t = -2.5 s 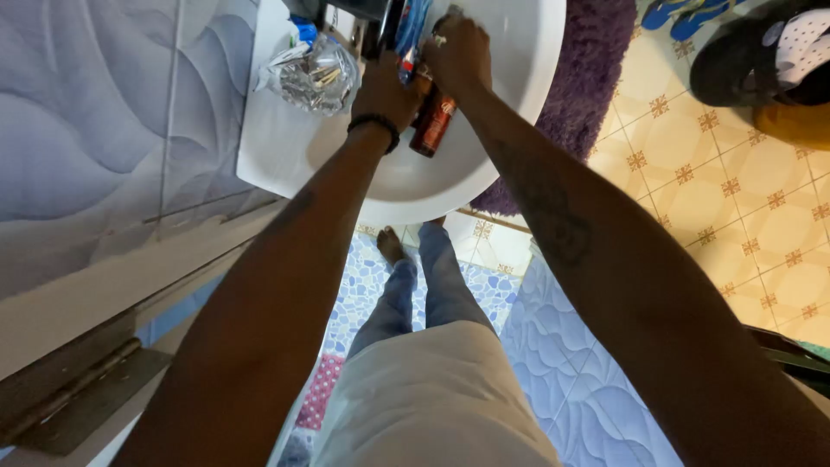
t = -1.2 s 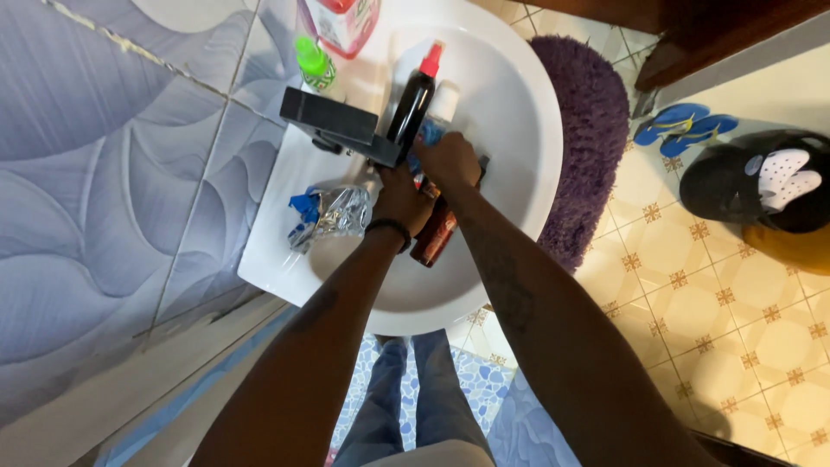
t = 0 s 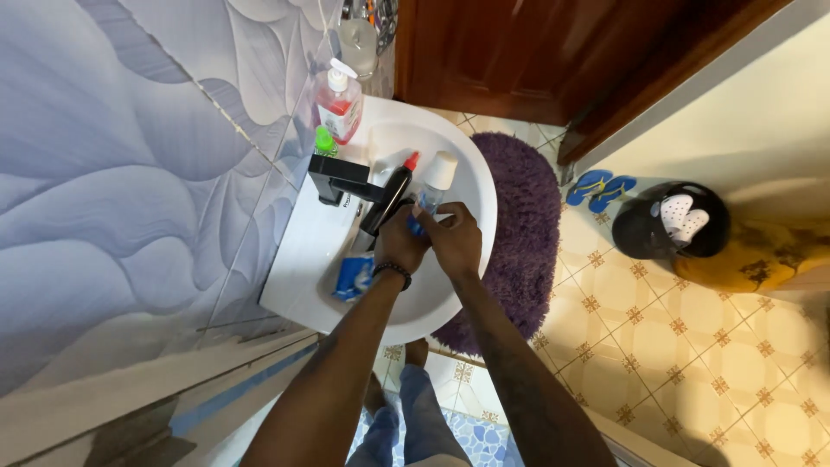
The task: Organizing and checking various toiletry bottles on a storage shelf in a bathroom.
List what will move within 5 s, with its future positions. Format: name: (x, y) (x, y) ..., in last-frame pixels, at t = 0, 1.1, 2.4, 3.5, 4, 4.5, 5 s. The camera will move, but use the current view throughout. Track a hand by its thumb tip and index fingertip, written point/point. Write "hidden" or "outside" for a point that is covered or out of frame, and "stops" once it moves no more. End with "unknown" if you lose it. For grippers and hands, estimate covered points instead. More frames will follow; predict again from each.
blue mouthwash bottle with white cap: (431, 197) (379, 175) (269, 223) outside outside outside outside
left hand: (436, 229)/(421, 213) (361, 213)/(359, 182) (299, 259)/(269, 239) outside outside outside outside
right hand: (416, 211)/(438, 215) (376, 220)/(379, 203) (313, 254)/(296, 231) outside outside outside outside

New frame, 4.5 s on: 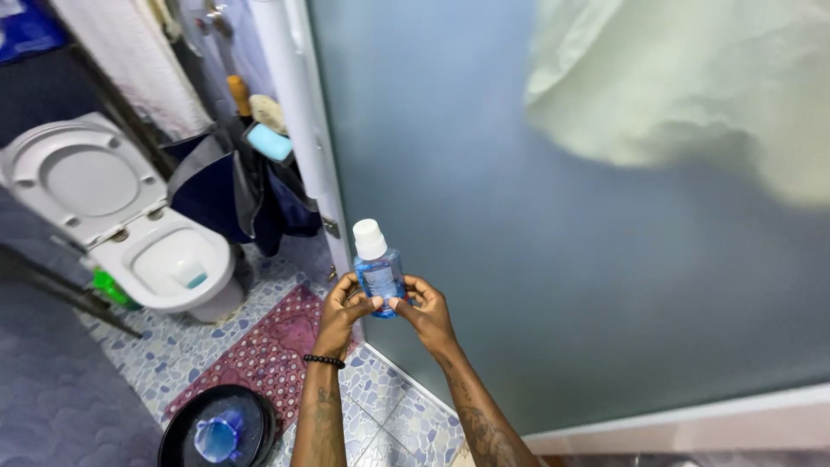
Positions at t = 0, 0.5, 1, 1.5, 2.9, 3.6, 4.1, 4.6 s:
blue mouthwash bottle with white cap: (377, 271) (330, 270) (217, 251) (123, 258) (87, 167) outside outside outside
left hand: (380, 300)/(372, 278) (337, 297)/(327, 279) (220, 278)/(212, 262) (124, 284)/(122, 269) (93, 189)/(78, 184) outside outside outside
right hand: (390, 301)/(394, 279) (351, 294)/(350, 276) (237, 276)/(242, 259) (144, 282)/(149, 265) (118, 186)/(115, 174) (14, 117)/(16, 112) outside outside

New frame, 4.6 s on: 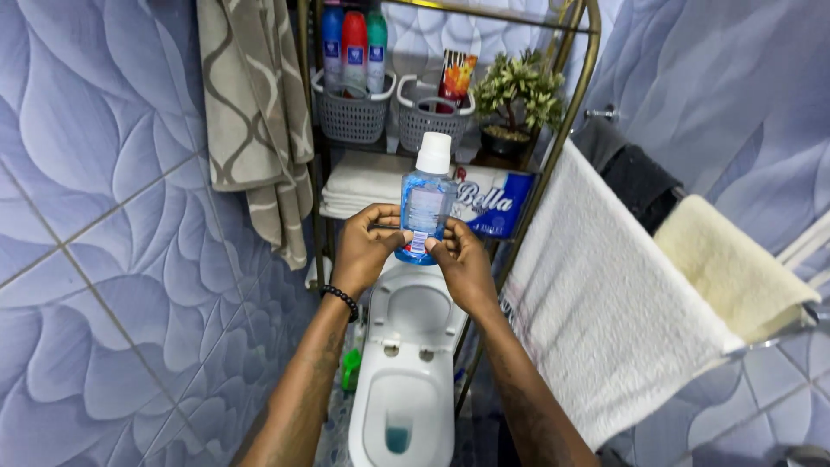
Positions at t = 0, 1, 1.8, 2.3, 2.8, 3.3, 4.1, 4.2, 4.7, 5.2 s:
blue mouthwash bottle with white cap: (425, 202) (446, 16) (460, 14) (465, 34) (465, 55) (462, 60) (456, 57) (455, 57) (457, 57) (458, 46)
left hand: (407, 236)/(405, 212) (429, 45)/(422, 22) (445, 27)/(444, 8) (459, 42)/(452, 27) (456, 51)/(455, 48) (452, 53)/(453, 40) (463, 77)/(459, 74) (465, 77)/(457, 73) (465, 78)/(457, 75) (470, 69)/(462, 71)
right hand: (428, 242)/(432, 221) (445, 47)/(463, 5) (461, 32)/(468, 3) (468, 53)/(474, 46) (471, 61)/(474, 60) (471, 70)/(472, 74) (463, 103)/(461, 104) (462, 104)/(463, 105) (463, 99)/(465, 98) (473, 73)/(471, 78)

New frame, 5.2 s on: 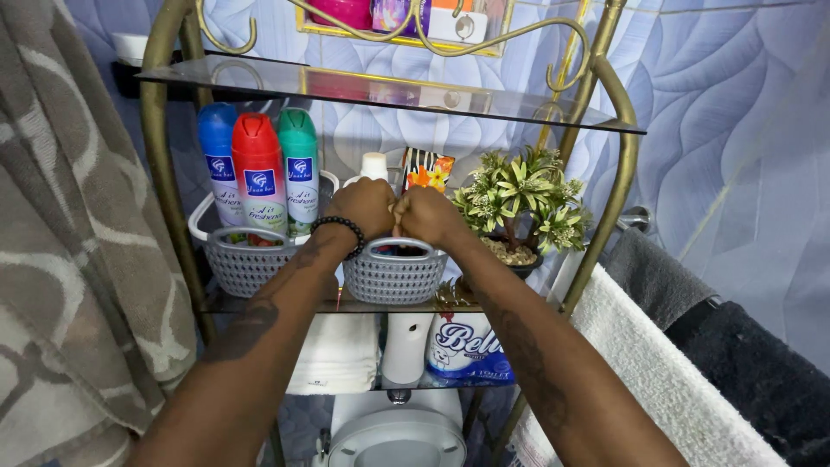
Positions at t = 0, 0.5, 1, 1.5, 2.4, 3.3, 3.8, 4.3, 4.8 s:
left hand: (398, 213)/(386, 213) (391, 189)/(394, 191) (434, 200)/(431, 200) (542, 248)/(524, 240) outside unknown
right hand: (404, 220)/(401, 227) (422, 197)/(402, 207) (456, 208)/(442, 213) (561, 243)/(539, 247) outside unknown

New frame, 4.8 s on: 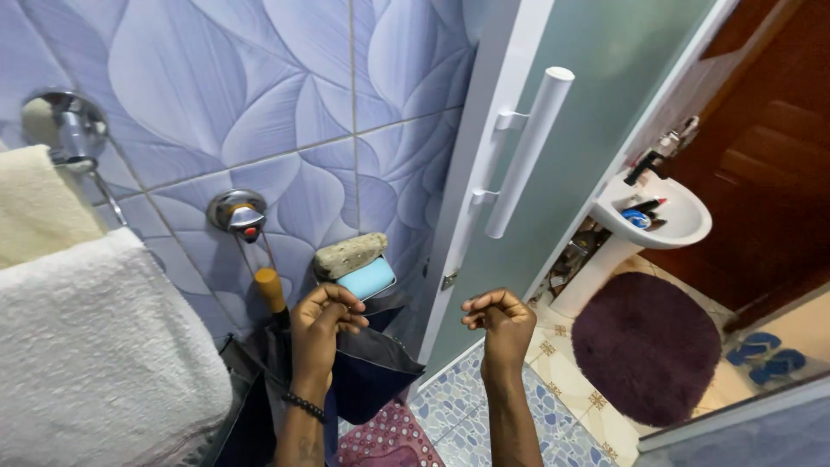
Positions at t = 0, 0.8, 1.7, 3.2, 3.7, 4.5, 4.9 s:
left hand: (342, 303)/(353, 300) (462, 247)/(472, 248) (538, 187)/(542, 186) (640, 150)/(650, 150) (676, 139)/(684, 140) (697, 118)/(703, 121) (687, 115)/(694, 118)
right hand: (486, 313)/(478, 304) (583, 265)/(577, 254) (622, 218)/(613, 212) (726, 201)/(713, 196) (757, 192)/(745, 186) (763, 175)/(756, 168) (758, 155)/(749, 150)

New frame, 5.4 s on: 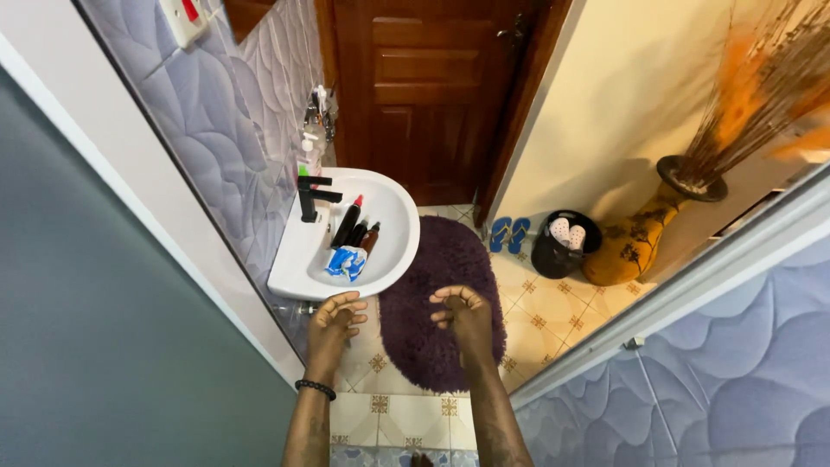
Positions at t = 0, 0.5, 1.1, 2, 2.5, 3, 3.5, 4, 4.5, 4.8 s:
black spray bottle with red nozzle: (348, 222) (348, 222) (348, 222) (348, 222) (348, 222) (391, 180) (393, 193) (396, 201) stops
left hand: (349, 308)/(357, 298) (357, 253)/(365, 244) (336, 222)/(342, 213) (344, 225)/(350, 218) (363, 206)/(368, 200) (389, 191)/(380, 178) (388, 196)/(381, 185) (390, 194)/(380, 184) (394, 189)/(378, 180) (396, 185)/(381, 172)
right hand: (450, 295)/(438, 295) (442, 235)/(434, 236) (417, 200)/(407, 201) (421, 198)/(414, 196) (434, 160)/(426, 157) (416, 152)/(414, 153) (398, 177)/(404, 171) (386, 174)/(394, 176) (381, 171)/(388, 174) (387, 167)/(391, 172)

